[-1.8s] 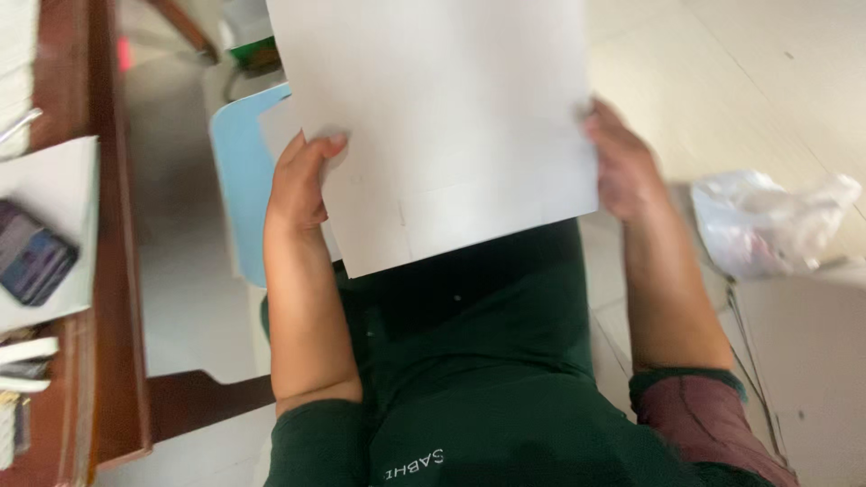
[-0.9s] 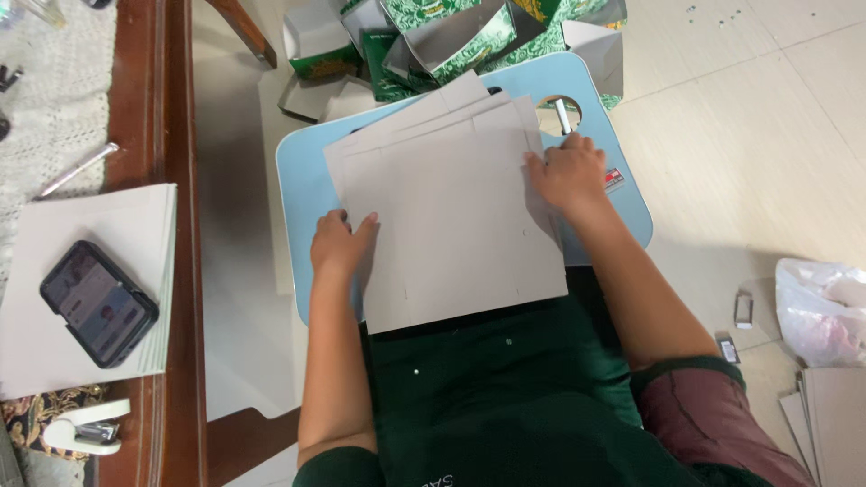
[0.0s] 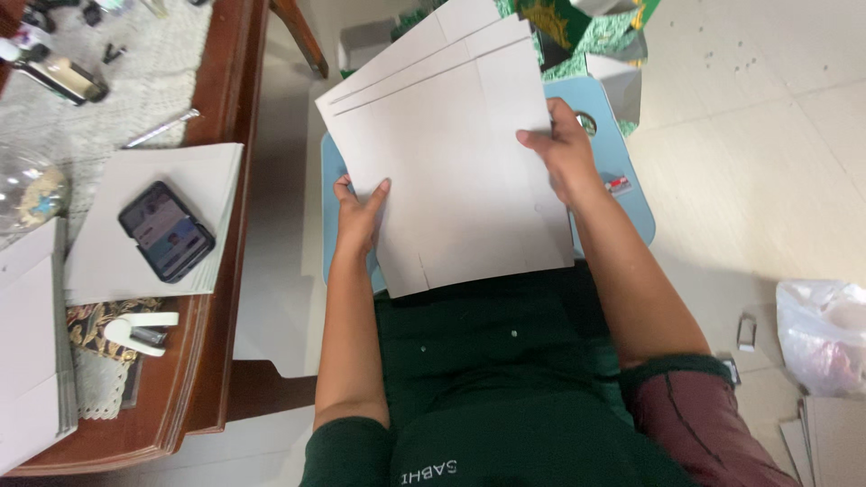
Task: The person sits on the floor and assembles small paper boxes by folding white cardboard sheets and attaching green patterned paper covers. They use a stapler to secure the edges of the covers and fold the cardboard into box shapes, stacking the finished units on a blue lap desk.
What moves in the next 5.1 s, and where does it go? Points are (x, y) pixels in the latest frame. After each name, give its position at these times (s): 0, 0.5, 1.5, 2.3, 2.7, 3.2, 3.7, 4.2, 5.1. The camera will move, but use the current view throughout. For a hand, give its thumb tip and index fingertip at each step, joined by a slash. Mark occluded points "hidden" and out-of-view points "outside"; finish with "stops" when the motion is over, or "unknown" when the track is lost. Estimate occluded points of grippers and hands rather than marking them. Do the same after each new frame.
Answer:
stack of white cardboard sheets: (453, 162) (430, 130) (438, 136) (445, 138) (446, 139) (431, 132) (435, 139) (432, 136) (441, 158)
left hand: (386, 181)/(352, 172) (354, 182)/(324, 156) (377, 216)/(368, 210) (388, 216)/(374, 204) (387, 217)/(373, 204) (386, 219)/(369, 204) (388, 219)/(373, 203) (389, 208)/(350, 197) (471, 87)/(466, 71)
right hand: (520, 135)/(528, 112) (528, 150)/(542, 109) (521, 185)/(540, 157) (518, 187)/(536, 164) (518, 187)/(537, 163) (515, 187)/(532, 162) (530, 141)/(559, 103) (544, 64)/(521, 35) (519, 77)/(498, 54)

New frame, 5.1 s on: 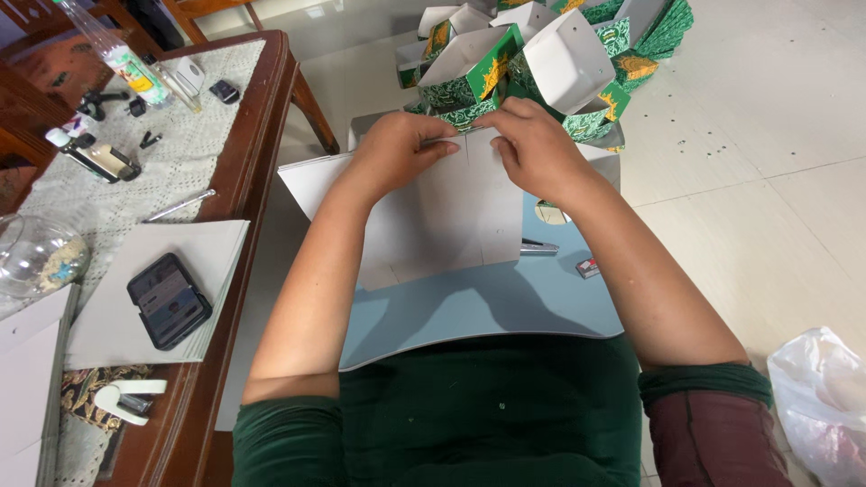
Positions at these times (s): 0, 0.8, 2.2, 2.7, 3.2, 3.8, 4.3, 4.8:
stack of white cardboard sheets: (426, 210) (420, 213) (433, 284) (438, 281) (438, 284) (437, 282) stops
left hand: (456, 149)/(452, 136) (444, 140)/(442, 129) (448, 218)/(449, 209) (453, 215)/(452, 205) stops
right hand: (499, 143)/(479, 123) (498, 135)/(483, 113) (528, 206)/(525, 182) (478, 211)/(474, 208) (480, 206)/(476, 206) (481, 203)/(476, 200) (481, 203)/(469, 200) (487, 210)/(475, 207)

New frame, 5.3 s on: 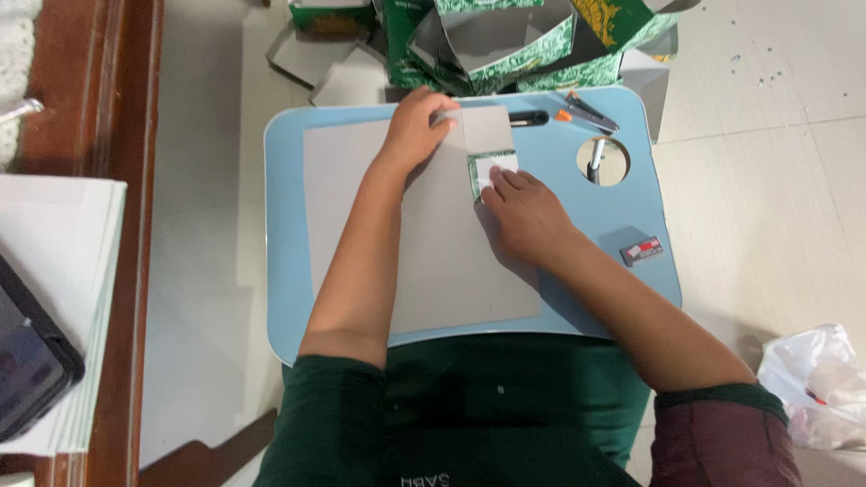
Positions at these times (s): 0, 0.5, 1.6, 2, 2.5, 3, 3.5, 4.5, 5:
stack of white cardboard sheets: (419, 223) (420, 224) (423, 224) (422, 225) (422, 222) (416, 225) (417, 224) (412, 263) (410, 270)
left hand: (450, 123)/(453, 109) (449, 125)/(450, 110) (453, 124)/(452, 108) (454, 125)/(453, 108) (453, 123)/(451, 109) (450, 128)/(450, 113) (451, 123)/(449, 112) (459, 149)/(467, 133) (462, 156)/(468, 140)
right hand: (500, 215)/(488, 191) (493, 193)/(484, 181) (493, 113)/(476, 110) (492, 115)/(478, 105) (507, 152)/(488, 140) (499, 210)/(487, 189) (496, 184)/(469, 147) (535, 225)/(510, 190) (505, 188)/(500, 116)

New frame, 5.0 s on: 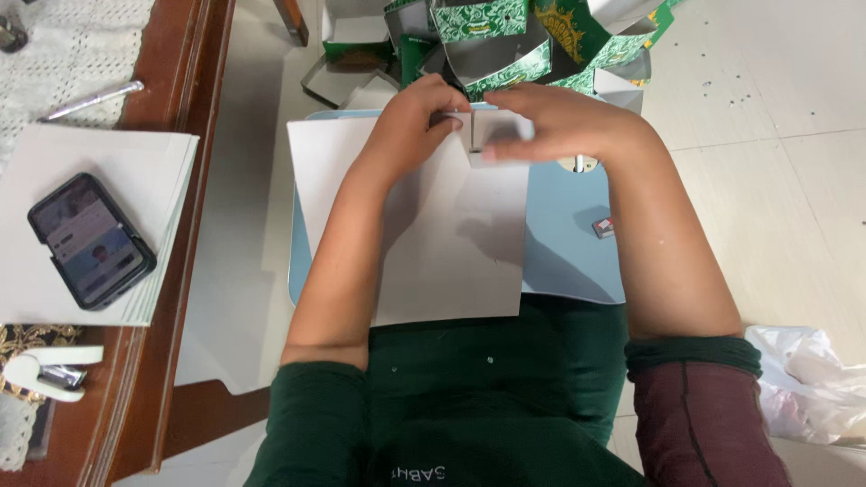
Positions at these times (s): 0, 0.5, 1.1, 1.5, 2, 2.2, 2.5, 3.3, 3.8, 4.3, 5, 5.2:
stack of white cardboard sheets: (417, 219) (424, 221) (421, 221) (421, 221) (424, 219) (424, 224) (423, 221) (432, 215) stops
left hand: (459, 124)/(463, 111) (455, 126)/(456, 116) (487, 252)/(473, 182) (485, 251)/(475, 183) (485, 250)/(466, 172) (480, 251)/(477, 179) (484, 252)/(476, 176) (433, 318)/(445, 237) (437, 324)/(443, 241) (444, 318)/(445, 241) (426, 278)/(399, 179) (427, 278)/(400, 178)
right hand: (493, 148)/(490, 97) (492, 140)/(484, 127) (485, 144)/(476, 127) (486, 144)/(474, 129) (489, 234)/(487, 184) (488, 238)/(484, 183) (508, 160)/(490, 142) (448, 116)/(435, 108) (429, 132)/(419, 124) (428, 125)/(417, 119) (429, 128)/(418, 122) (424, 132)/(411, 125)

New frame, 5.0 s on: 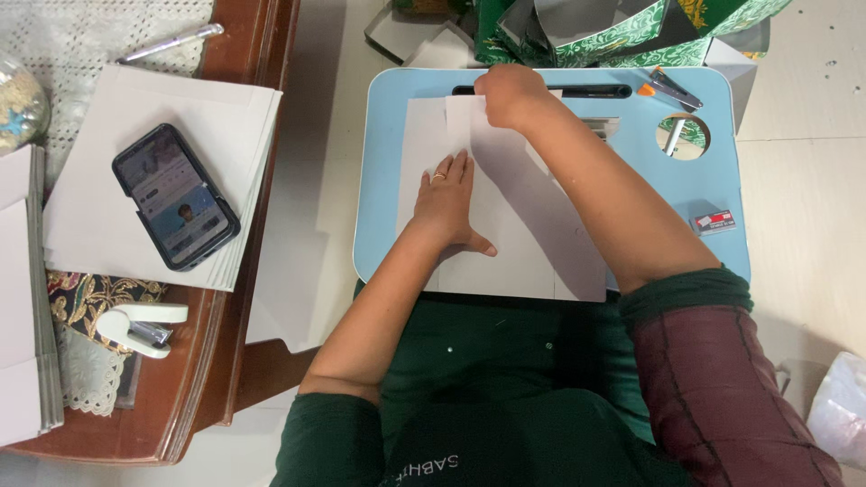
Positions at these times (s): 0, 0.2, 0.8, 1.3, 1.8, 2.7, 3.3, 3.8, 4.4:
left hand: (487, 262)/(467, 158) (487, 262)/(467, 157) (492, 259)/(458, 162) (493, 261)/(456, 163) (490, 264)/(468, 169) (491, 265)/(469, 170) (495, 258)/(472, 164) (422, 105)/(417, 98) (419, 100)/(391, 87)
right hand: (497, 106)/(486, 98) (494, 109)/(481, 101) (503, 174)/(485, 155) (496, 200)/(492, 188) (499, 111)/(488, 102) (505, 114)/(489, 98) (504, 120)/(490, 101) (497, 110)/(485, 87) (511, 111)/(497, 80)

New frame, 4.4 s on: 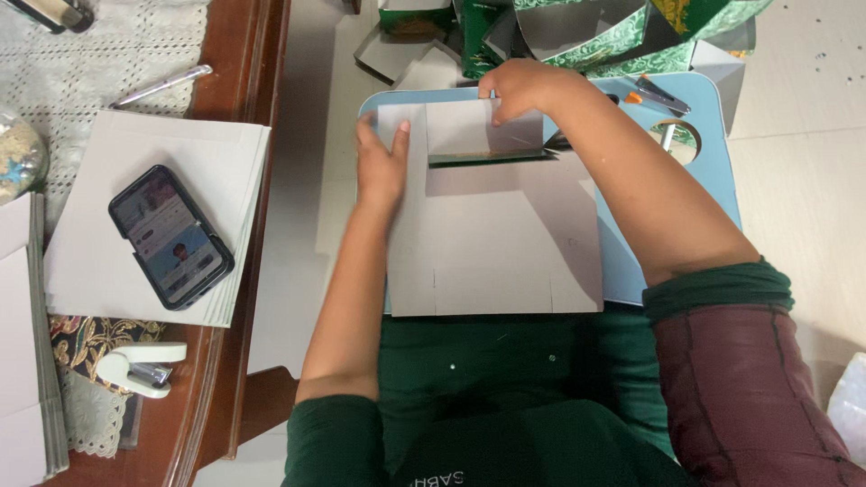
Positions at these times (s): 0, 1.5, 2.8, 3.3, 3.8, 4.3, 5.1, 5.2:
stack of white cardboard sheets: (490, 210) (494, 197) (491, 204) (489, 203) (482, 201) (502, 194) stops
left hand: (404, 125)/(376, 113) (500, 309)/(509, 224) (493, 307)/(501, 230) (496, 303)/(500, 224) (502, 308)/(504, 223) (448, 226)/(413, 167) stops
right hand: (499, 126)/(483, 95) (501, 113)/(480, 99) (471, 161)/(457, 127) (453, 168)/(439, 152) (459, 110)/(441, 77) (426, 115)/(428, 104) (425, 110)/(418, 102) (425, 109)/(416, 103)

